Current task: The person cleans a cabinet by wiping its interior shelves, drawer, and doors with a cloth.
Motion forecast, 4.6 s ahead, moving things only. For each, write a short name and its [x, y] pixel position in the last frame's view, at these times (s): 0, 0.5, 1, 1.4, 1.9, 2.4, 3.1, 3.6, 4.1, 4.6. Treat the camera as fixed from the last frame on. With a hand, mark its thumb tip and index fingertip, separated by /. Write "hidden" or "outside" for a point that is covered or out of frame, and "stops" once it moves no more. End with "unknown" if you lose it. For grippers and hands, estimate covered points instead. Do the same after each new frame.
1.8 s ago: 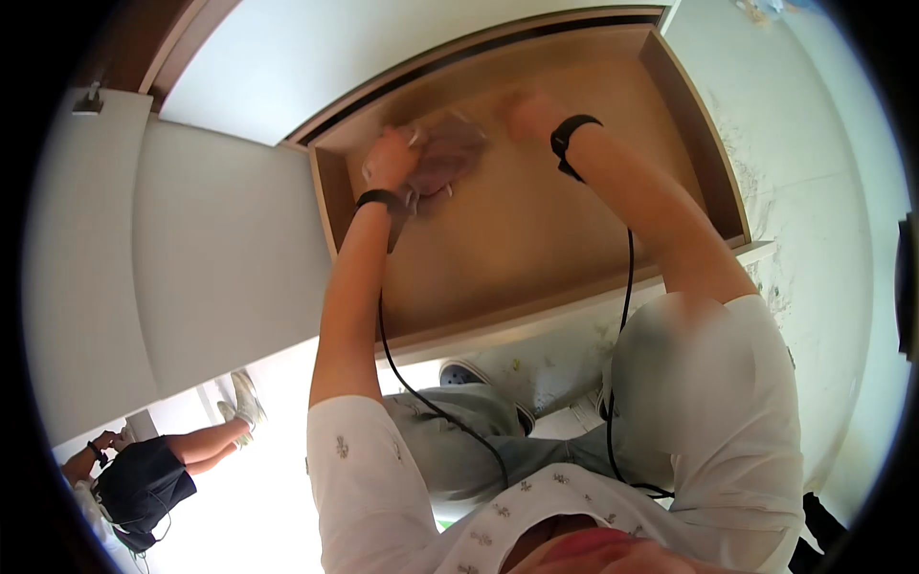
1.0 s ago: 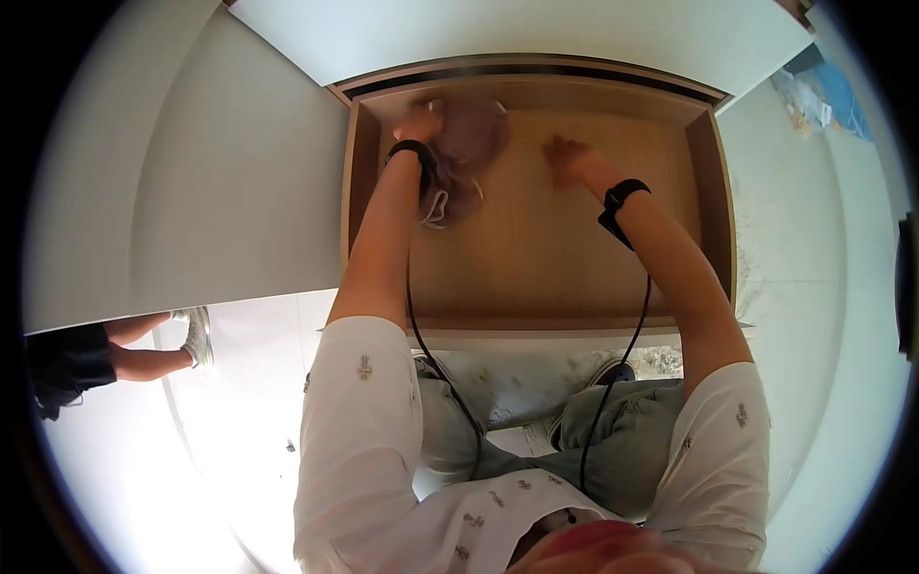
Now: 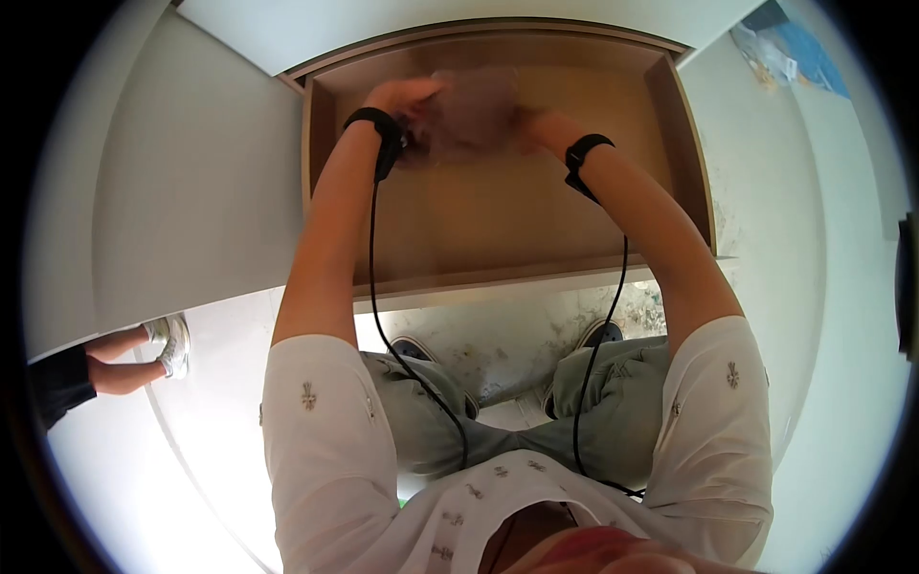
mauve cleaning cloth: [465, 115] [478, 109] [520, 130] [566, 105] [581, 102] [566, 107] [570, 129] [535, 143] [501, 116] [494, 113]
left hand: [450, 83]/[435, 92] [466, 100]/[457, 67] [516, 159]/[519, 106] [531, 157]/[554, 111] [546, 156]/[561, 125] [547, 147]/[558, 122] [528, 162]/[538, 143] [470, 149]/[460, 140] [428, 123]/[431, 106] [527, 209]/[548, 177]
right hand: [526, 144]/[511, 120] [509, 75]/[516, 43] [515, 103]/[516, 88] [607, 95]/[615, 83] [632, 100]/[642, 89] [628, 94]/[639, 85] [639, 129]/[642, 116] [624, 108]/[628, 98] [579, 93]/[568, 78] [574, 87]/[576, 82]

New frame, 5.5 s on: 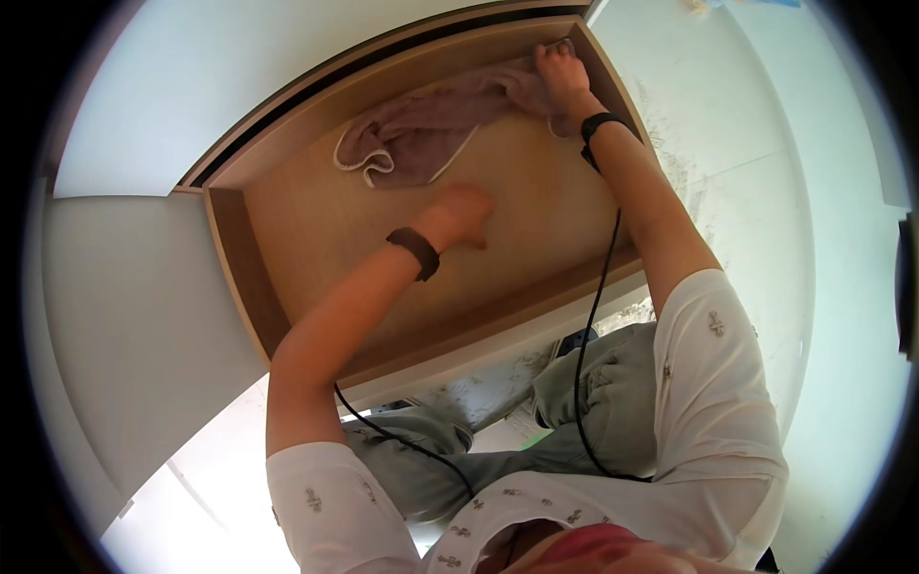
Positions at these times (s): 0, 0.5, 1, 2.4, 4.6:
mauve cleaning cloth: [438, 122] [438, 121] [439, 122] [447, 162] hidden
left hand: [483, 243]/[474, 218] [481, 238]/[472, 223] [478, 238]/[466, 227] [404, 175]/[409, 140] unknown
right hand: [549, 65]/[548, 55] [534, 80]/[538, 49] [531, 85]/[542, 60] [460, 197]/[456, 180] unknown

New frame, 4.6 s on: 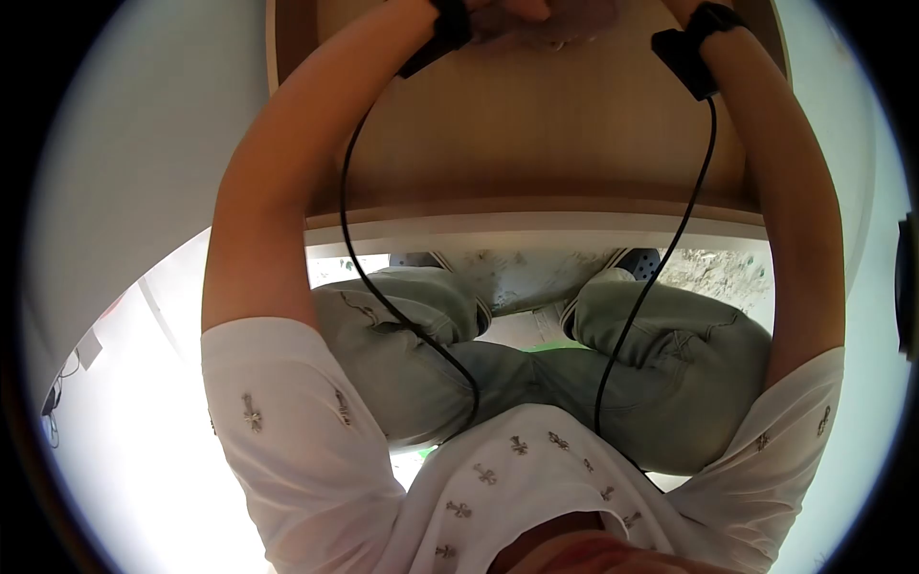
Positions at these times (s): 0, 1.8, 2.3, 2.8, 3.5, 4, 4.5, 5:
mauve cleaning cloth: hidden hidden hidden [398, 136] [220, 71] [262, 41] hidden hidden
wooden drawer with white front: [531, 93] [531, 93] [531, 93] [531, 93] [531, 93] [531, 93] [531, 93] outside

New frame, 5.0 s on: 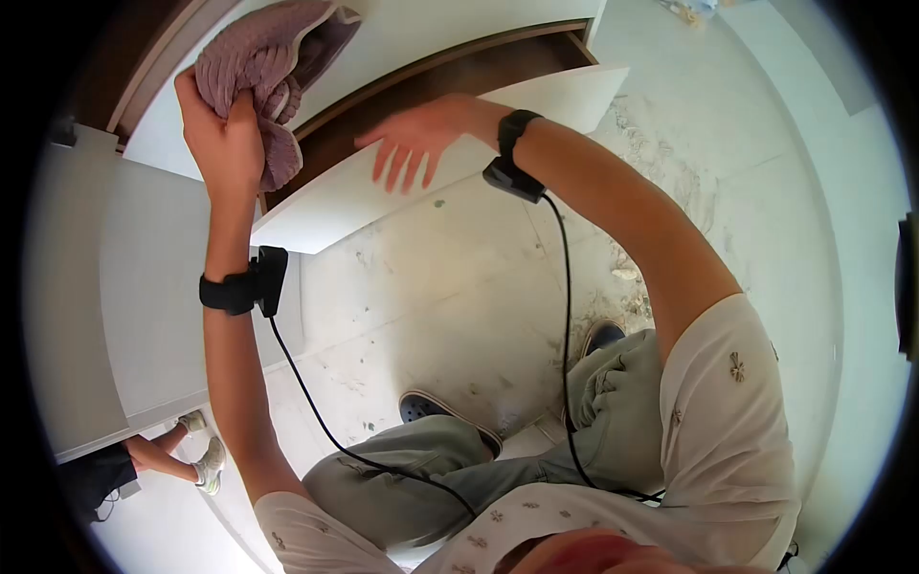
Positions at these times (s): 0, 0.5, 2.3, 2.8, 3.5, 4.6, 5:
mauve cleaning cloth: [270, 75] [367, 100] hidden [375, 134] [452, 198] [705, 118] [701, 101]
wooden drawer with white front: [438, 136] [445, 105] [445, 105] [445, 105] hidden hidden hidden
wooden drawer with white front: [395, 32] [395, 32] [395, 32] [596, 57] [459, 157] [438, 131] [460, 103]
left hand: [241, 86]/[219, 63] [332, 100]/[311, 66] [197, 73]/[175, 102] [226, 168]/[179, 146] [370, 190]/[351, 173] [358, 183]/[360, 209] [352, 176]/[352, 197]
right hand: [366, 154]/[384, 185] [351, 56]/[343, 59] [434, 153]/[433, 127] [421, 124]/[420, 97] [560, 164]/[563, 139] [670, 116]/[662, 93] [678, 99]/[667, 76]

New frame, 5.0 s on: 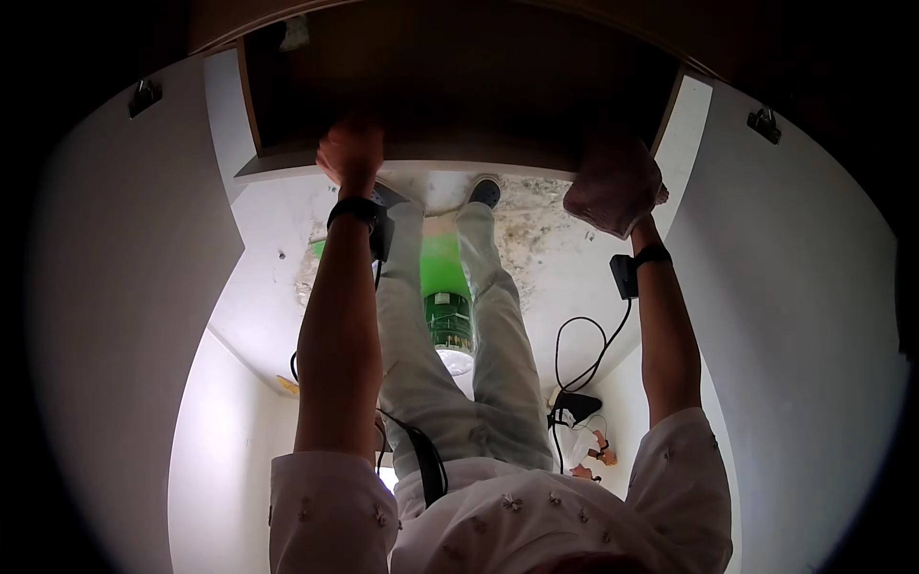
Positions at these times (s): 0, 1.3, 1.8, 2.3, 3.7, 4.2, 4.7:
wooden drawer with white front: [459, 100] [450, 108] [343, 91] stops
left hand: [367, 118]/[363, 124] [357, 110]/[355, 112] [246, 7]/outside outside outside unknown
right hand: [603, 173]/[615, 152] [606, 148]/[623, 123] outside unknown

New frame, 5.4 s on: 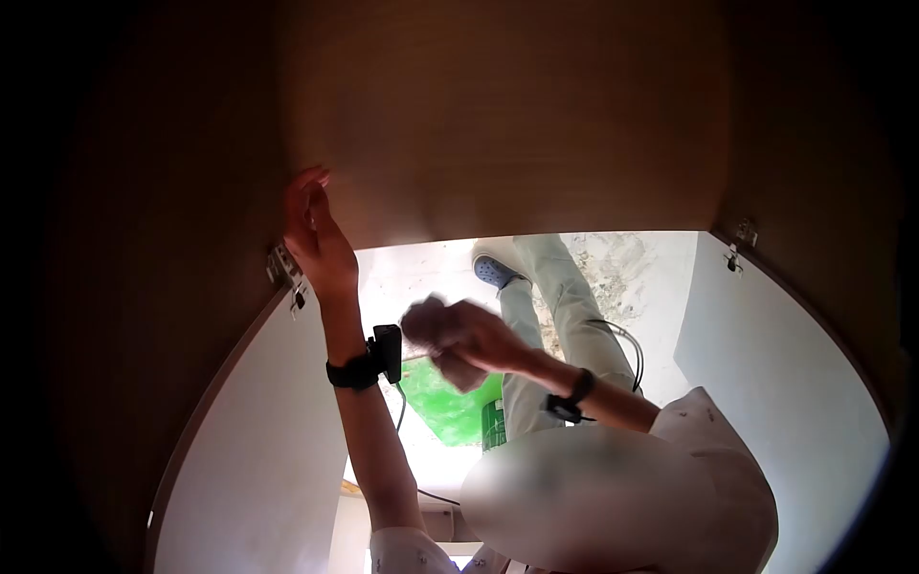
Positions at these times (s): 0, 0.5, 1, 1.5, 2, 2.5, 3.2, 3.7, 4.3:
mauve cleaning cloth: [442, 342] [687, 73] outside [401, 230] [461, 396] hidden outside outside outside
white hinged cabinet door: [258, 445] [258, 445] [258, 445] [258, 445] [258, 445] [178, 565] [163, 527] [238, 537] outside
left hand: [313, 190]/[317, 169] [436, 89]/[389, 76] [437, 97]/[382, 88] [360, 295]/[347, 279] outside/[350, 565] outside outside outside outside
right hand: [451, 346]/[441, 336] [659, 69]/[684, 47] [586, 6]/outside [400, 255]/[379, 235] [441, 386]/[443, 369] unknown

